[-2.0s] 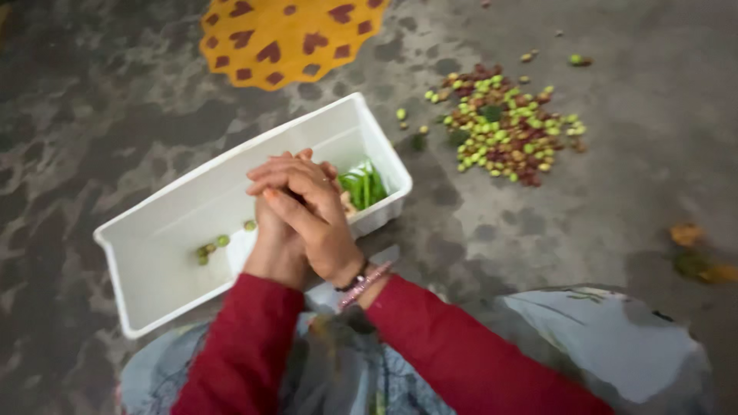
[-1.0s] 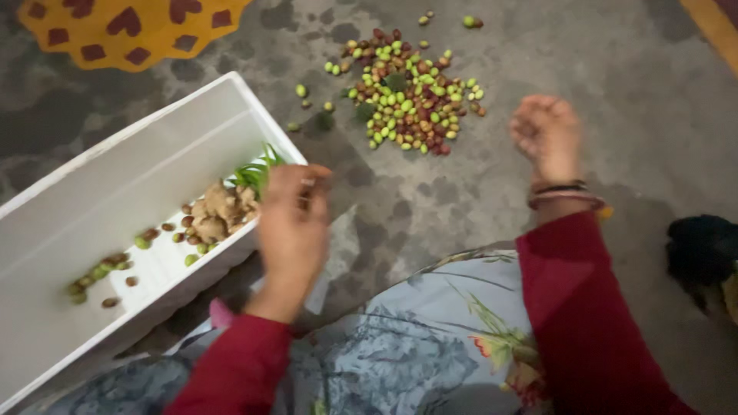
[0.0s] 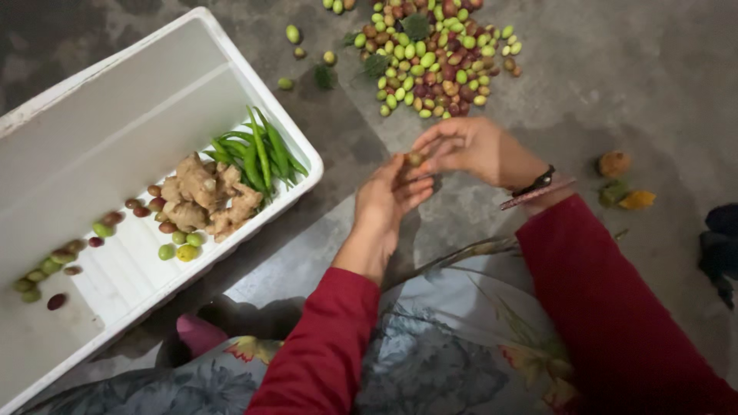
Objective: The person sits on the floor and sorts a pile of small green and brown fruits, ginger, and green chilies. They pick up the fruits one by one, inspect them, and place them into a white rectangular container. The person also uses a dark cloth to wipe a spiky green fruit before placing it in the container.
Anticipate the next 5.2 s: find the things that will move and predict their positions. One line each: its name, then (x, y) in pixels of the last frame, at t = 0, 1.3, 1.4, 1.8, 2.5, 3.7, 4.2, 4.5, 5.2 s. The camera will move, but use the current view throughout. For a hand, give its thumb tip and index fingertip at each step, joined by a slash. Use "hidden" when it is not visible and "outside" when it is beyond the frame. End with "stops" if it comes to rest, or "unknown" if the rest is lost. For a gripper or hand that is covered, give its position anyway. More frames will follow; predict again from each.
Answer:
handful of mostly brown small fruits: (414, 158) (382, 187) (379, 187) (382, 189) (390, 185) (394, 185) (400, 184) (397, 184) hidden
small yellowish fruit: hidden (487, 98) (487, 98) (483, 96) (433, 155) (397, 181) (400, 184) (397, 184) hidden
small green fruit: hidden (446, 118) (446, 118) (446, 118) (446, 118) (415, 156) (410, 174) (406, 174) hidden
left hand: (396, 158)/(415, 159) (380, 153)/(389, 163) (378, 153)/(387, 164) (381, 153)/(392, 163) (384, 151)/(400, 157) (388, 157)/(400, 163) (402, 164)/(409, 159) (398, 162)/(406, 158) (406, 154)/(409, 149)
right hand: (427, 164)/(416, 146) (498, 100)/(504, 79) (503, 101)/(504, 87) (486, 109)/(486, 94) (439, 159)/(433, 153) (424, 152)/(414, 142) (493, 85)/(495, 69) (481, 98)/(484, 85) (418, 143)/(417, 146)

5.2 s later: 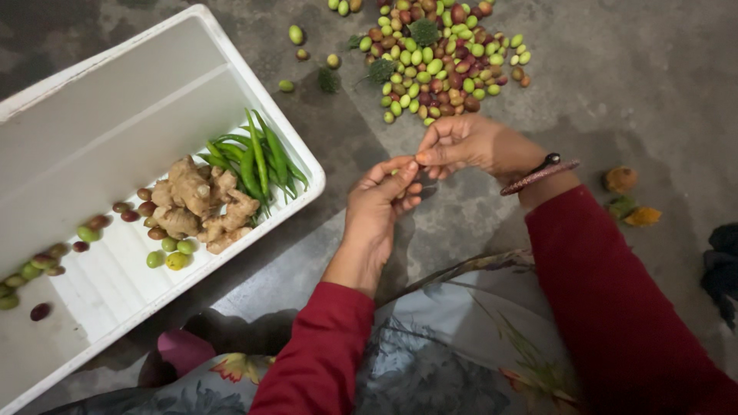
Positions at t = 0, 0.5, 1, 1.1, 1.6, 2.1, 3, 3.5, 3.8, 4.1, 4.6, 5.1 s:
left hand: (410, 166)/(413, 161) (396, 167)/(394, 171) (386, 161)/(398, 163) (388, 166)/(394, 162) (392, 170)/(399, 165) (393, 171)/(401, 167) (384, 161)/(404, 170) (398, 171)/(402, 164) (394, 171)/(400, 165) (393, 170)/(400, 165) (393, 171)/(400, 166) (377, 155)/(396, 159)
right hand: (423, 156)/(421, 158) (434, 139)/(432, 129) (433, 150)/(424, 128) (465, 120)/(461, 105) (469, 131)/(473, 118) (451, 147)/(459, 138) (407, 184)/(396, 177) (475, 117)/(474, 101) (470, 123)/(473, 105) (471, 123)/(472, 102) (468, 98)/(462, 95) (412, 159)/(396, 148)

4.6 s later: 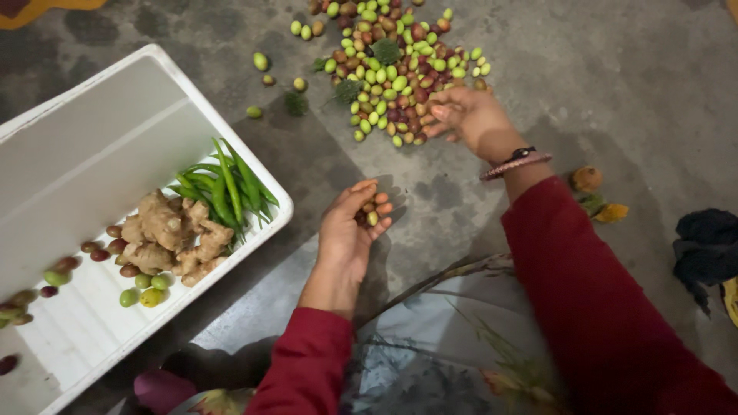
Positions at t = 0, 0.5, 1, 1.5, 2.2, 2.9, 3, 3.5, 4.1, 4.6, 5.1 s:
left hand: (367, 187)/(374, 182) (349, 173)/(369, 175) (345, 173)/(365, 180) (345, 174)/(366, 179) (352, 176)/(364, 172) (361, 179)/(366, 172) (362, 180)/(366, 173) (351, 175)/(369, 176) (362, 179)/(368, 174) (363, 178)/(370, 174) (351, 172)/(370, 179)
right hand: (436, 109)/(431, 107) (381, 176)/(365, 165) (372, 183)/(358, 175) (370, 188)/(359, 177) (410, 137)/(403, 118) (420, 152)/(426, 143) (423, 133)/(421, 132) (373, 183)/(361, 171) (429, 135)/(433, 117) (429, 139)/(436, 132) (381, 195)/(369, 175)

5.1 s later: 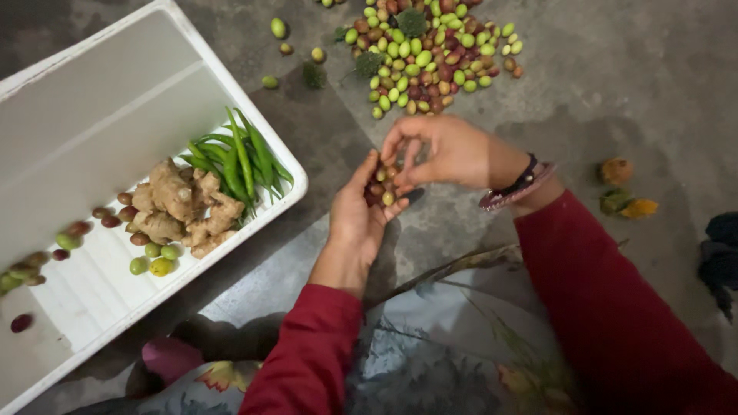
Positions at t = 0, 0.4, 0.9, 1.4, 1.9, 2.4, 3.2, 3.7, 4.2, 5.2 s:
handful of mostly brown small fruits: (383, 187) (385, 187) (388, 188) (384, 190) (381, 189) (383, 182) (397, 232) (50, 286) (86, 240) (86, 240)
left hand: (369, 155)/(388, 163) (373, 157)/(390, 153) (383, 162)/(389, 154) (377, 160)/(388, 155) (375, 160)/(385, 153) (379, 148)/(390, 143) (401, 185)/(413, 152) (67, 228)/(76, 196) (97, 198)/(98, 182) (228, 208)/(235, 178)
right hand: (401, 180)/(389, 158) (456, 111)/(457, 93) (447, 120)/(454, 101) (443, 140)/(451, 125) (467, 192)/(471, 171) (415, 177)/(403, 160) (452, 177)/(433, 162) (406, 213)/(389, 183) (66, 259)/(83, 203) (528, 80)/(516, 58)

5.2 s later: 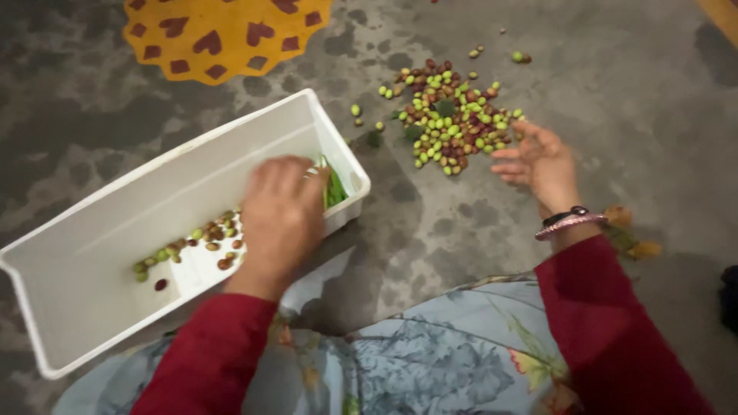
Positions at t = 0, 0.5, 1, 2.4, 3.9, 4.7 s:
left hand: (313, 194)/(322, 175) (439, 218)/(447, 203) (427, 213)/(431, 202) (401, 208)/(408, 204) stops
right hand: (525, 140)/(517, 126) (462, 174)/(466, 155) (461, 174)/(454, 159) (444, 192)/(446, 179) (431, 184)/(441, 174) (421, 187)/(426, 182)

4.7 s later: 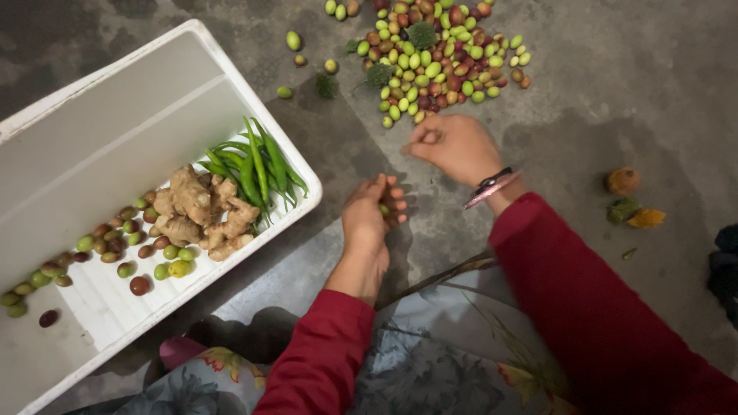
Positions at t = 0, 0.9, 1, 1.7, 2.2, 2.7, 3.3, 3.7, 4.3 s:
handful of mostly green small fruits: (384, 210) (385, 200) (385, 200) (384, 185) (386, 186) hidden hidden hidden hidden
left hand: (379, 176)/(394, 181) (379, 170)/(390, 178) (380, 170)/(390, 178) (379, 170)/(383, 164) (398, 178)/(402, 165) (143, 274)/(157, 254) (139, 252)/(156, 249) (129, 250)/(143, 232) (188, 266)/(190, 248)
right hand: (409, 153)/(414, 144) (428, 139)/(434, 126) (428, 140)/(434, 129) (412, 128)/(402, 126) (432, 141)/(418, 145) (377, 254)/(359, 232) (378, 223)/(365, 212) (381, 225)/(366, 213) (597, 96)/(570, 93)

